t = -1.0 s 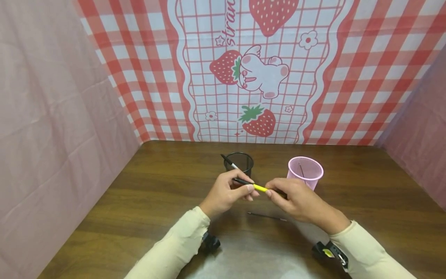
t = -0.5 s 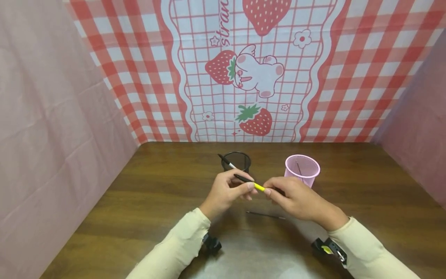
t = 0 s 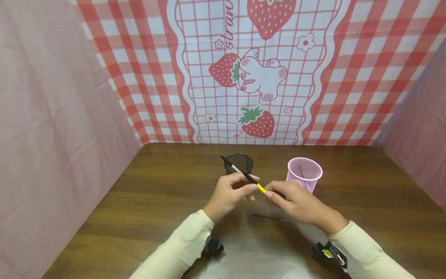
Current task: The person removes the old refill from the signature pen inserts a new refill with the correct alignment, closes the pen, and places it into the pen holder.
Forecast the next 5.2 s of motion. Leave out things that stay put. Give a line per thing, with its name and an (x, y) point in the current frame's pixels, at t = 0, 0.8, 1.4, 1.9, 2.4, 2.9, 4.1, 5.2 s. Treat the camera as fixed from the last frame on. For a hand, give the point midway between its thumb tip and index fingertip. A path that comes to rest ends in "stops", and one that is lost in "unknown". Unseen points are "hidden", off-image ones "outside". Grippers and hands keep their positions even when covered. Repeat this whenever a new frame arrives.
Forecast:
yellow and black pen: (259, 186) (257, 186) (251, 182) (249, 182) (249, 182) (250, 181) (241, 162) (234, 151)
left hand: (262, 183) (259, 182) (253, 177) (251, 175) (251, 174) (253, 173) (242, 153) (235, 144)

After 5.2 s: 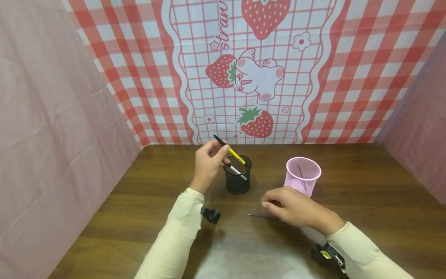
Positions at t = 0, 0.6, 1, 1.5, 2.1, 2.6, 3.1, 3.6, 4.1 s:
yellow and black pen: (231, 152) (233, 154) (234, 162) (233, 163) (236, 164) (236, 169) (236, 172) stops
left hand: (232, 145) (234, 149) (235, 154) (234, 154) (235, 155) (237, 159) stops

